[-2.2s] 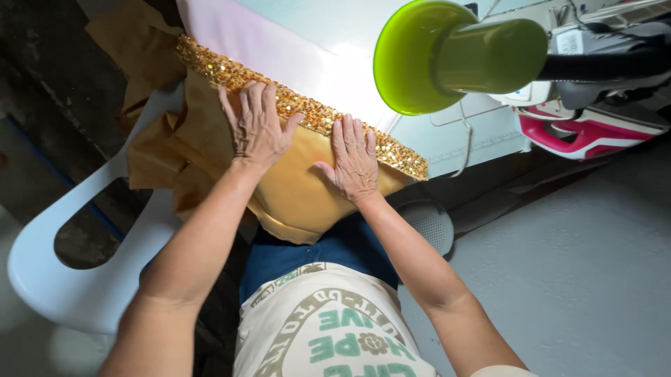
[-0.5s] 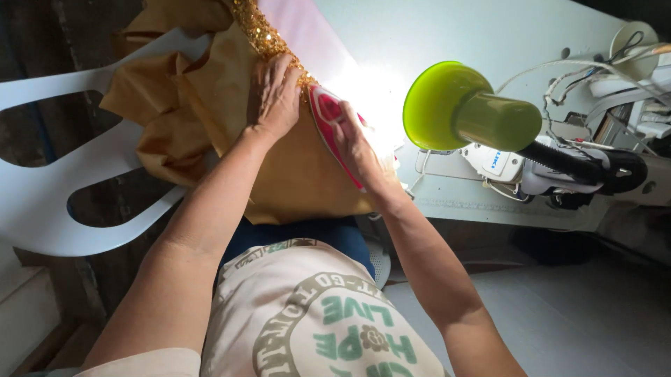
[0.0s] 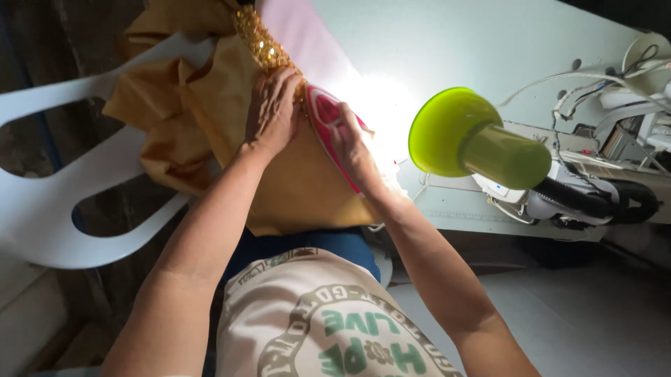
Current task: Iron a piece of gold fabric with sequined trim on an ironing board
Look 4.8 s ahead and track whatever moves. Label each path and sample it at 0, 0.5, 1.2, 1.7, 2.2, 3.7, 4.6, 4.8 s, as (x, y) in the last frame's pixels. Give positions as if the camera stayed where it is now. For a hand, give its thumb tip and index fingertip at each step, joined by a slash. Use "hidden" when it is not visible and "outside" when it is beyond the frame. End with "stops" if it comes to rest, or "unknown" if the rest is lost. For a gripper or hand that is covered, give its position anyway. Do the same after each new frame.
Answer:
gold fabric with sequined trim: (275, 152) (274, 152) (280, 158) (277, 154) (282, 159) (286, 156) (297, 158) (304, 158)
pink and white iron: (342, 138) (340, 137) (358, 160) (338, 137) (363, 172) (367, 170) (373, 173) (383, 189)
left hand: (297, 97)/(300, 74) (287, 104)/(298, 71) (291, 99)/(297, 69) (280, 99)/(298, 66) (319, 108)/(298, 65) (314, 105)/(298, 66) (335, 106)/(301, 63) (340, 115)/(303, 64)
right hand: (333, 125)/(333, 112) (356, 127)/(335, 111) (345, 154)/(355, 128) (325, 131)/(329, 113) (349, 160)/(360, 142) (353, 161)/(367, 135) (356, 161)/(370, 139) (369, 182)/(382, 159)

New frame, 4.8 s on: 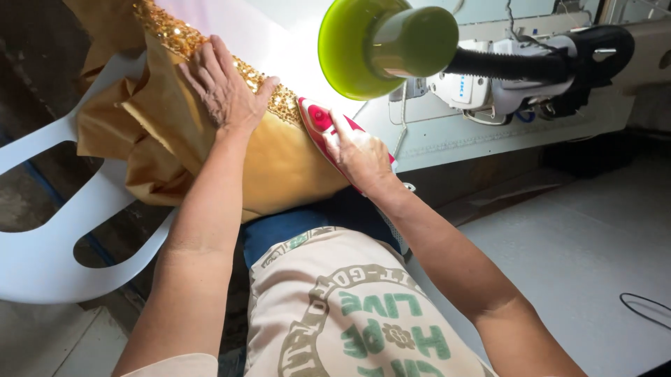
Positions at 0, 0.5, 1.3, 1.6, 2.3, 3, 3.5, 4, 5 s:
gold fabric with sequined trim: (257, 136) (268, 135) (247, 146) (240, 158) (215, 140) (204, 119) (225, 115) (221, 104) (205, 102)
pink and white iron: (341, 140) (473, 179) (504, 150) (495, 149) stops
left hand: (278, 80)/(215, 38) (244, 77)/(227, 49) (240, 91)/(247, 102) (273, 123)/(284, 129) (138, 58)/(149, 32) (140, 1)/(104, 10) unknown
right hand: (325, 139)/(332, 111) (473, 185)/(490, 184) (497, 156)/(499, 158) (441, 180)/(444, 182) (332, 180)/(332, 185) (341, 177)/(341, 175) (333, 159)/(340, 154) (260, 153)/(289, 116) (262, 158)/(289, 122)

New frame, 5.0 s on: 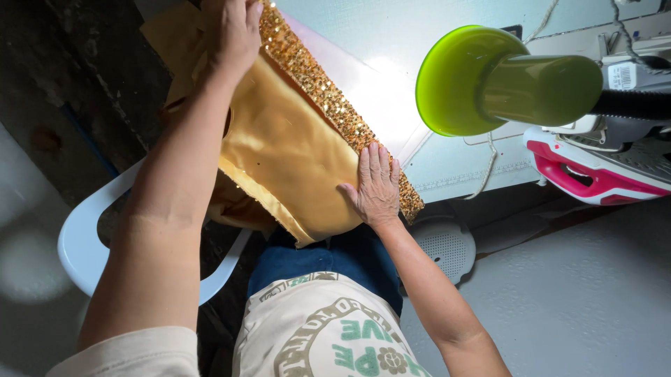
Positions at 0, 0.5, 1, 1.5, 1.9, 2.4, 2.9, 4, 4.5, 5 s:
gold fabric with sequined trim: (288, 136) (288, 133) (301, 136) (315, 149) (309, 152) (312, 151) (302, 149) (290, 142) stops
pink and white iron: (593, 171) (593, 171) (593, 171) (593, 171) (601, 169) (457, 223) (388, 169) (364, 140) (355, 132) (374, 159)
right hand: (338, 185)/(364, 149) (338, 184)/(365, 149) (337, 185)/(363, 149) (432, 203)/(470, 187) (578, 177)/(592, 179) (466, 224)/(478, 199) (378, 172)/(387, 145) (373, 141)/(353, 123) (345, 133)/(349, 103) (356, 152)/(364, 130)

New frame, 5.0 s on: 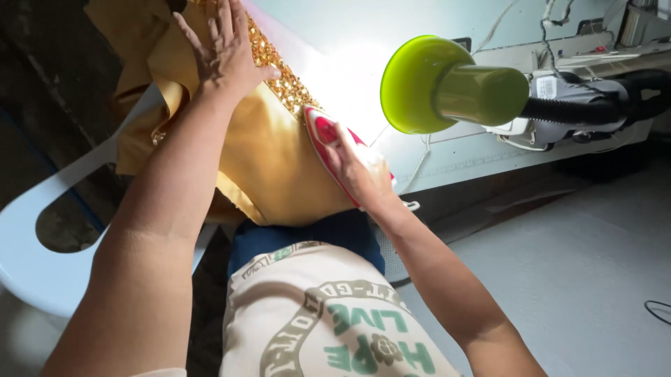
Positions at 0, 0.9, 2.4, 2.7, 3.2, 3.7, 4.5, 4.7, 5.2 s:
gold fabric with sequined trim: (262, 136) (261, 139) (258, 131) (271, 134) (268, 129) (266, 128) (273, 121) (279, 125) (266, 134)
pink and white iron: (342, 152) (340, 147) (337, 132) (368, 175) (541, 194) (533, 164) stops
left hand: (281, 70)/outside (281, 74)/outside (282, 68)/(241, 4) (283, 72)/outside (224, 1)/outside outside (215, 1)/outside (219, 18)/outside (243, 54)/(202, 10)
right hand: (324, 145)/(331, 125) (326, 138)/(338, 111) (322, 124)/(333, 103) (355, 172)/(373, 148) (533, 200)/(541, 219) (522, 166)/(527, 178) (371, 175)/(371, 181) (377, 187)/(375, 194) unknown

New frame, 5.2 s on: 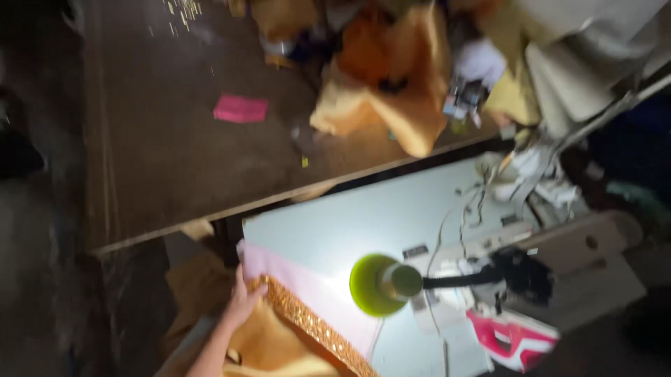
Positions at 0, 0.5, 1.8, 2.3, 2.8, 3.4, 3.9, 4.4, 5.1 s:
gold fabric with sequined trim: (281, 340) (279, 315) (328, 356) (329, 359) (330, 366) (324, 365) (324, 366) (323, 367) (310, 367)
pink and white iron: (511, 340) (511, 340) (511, 340) (511, 340) (521, 361) (385, 344) (377, 342) (359, 334) (328, 319)
left hand: (265, 282)/(242, 261) (268, 284)/(260, 284) (318, 297)/(307, 289) (311, 297)/(306, 295) (311, 298)/(305, 295) (311, 297)/(306, 297) (312, 298)/(306, 298) (311, 297)/(305, 301) (298, 299)/(289, 293)

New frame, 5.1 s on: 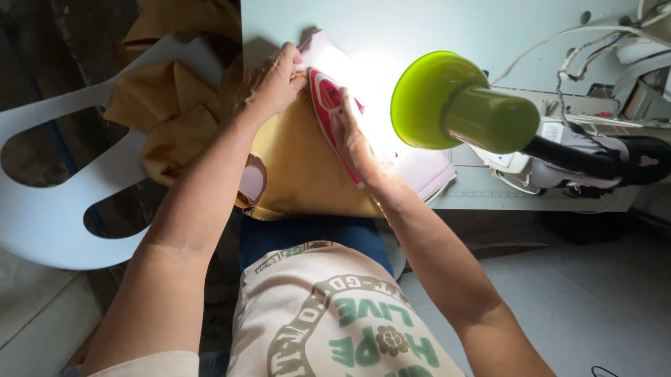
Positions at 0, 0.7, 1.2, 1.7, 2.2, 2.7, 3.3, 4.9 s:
gold fabric with sequined trim: (297, 157) (298, 154) (296, 158) (301, 161) (310, 164) stops
pink and white iron: (342, 124) (347, 128) (338, 119) (353, 142) (372, 168) (349, 120) (348, 124) (353, 126)
left hand: (305, 75)/(296, 63) (292, 79)/(284, 78) (285, 66)/(280, 69) (320, 101)/(307, 65) (327, 112)/(318, 72) (315, 103)/(303, 65) (302, 92)/(272, 55) (317, 93)/(307, 58)
right hand: (353, 120)/(346, 99) (371, 131)/(336, 121) (325, 113)/(332, 83) (336, 133)/(346, 106) (361, 160)/(375, 134) (379, 129)/(334, 116) (361, 135)/(332, 114) (371, 121)/(337, 104)

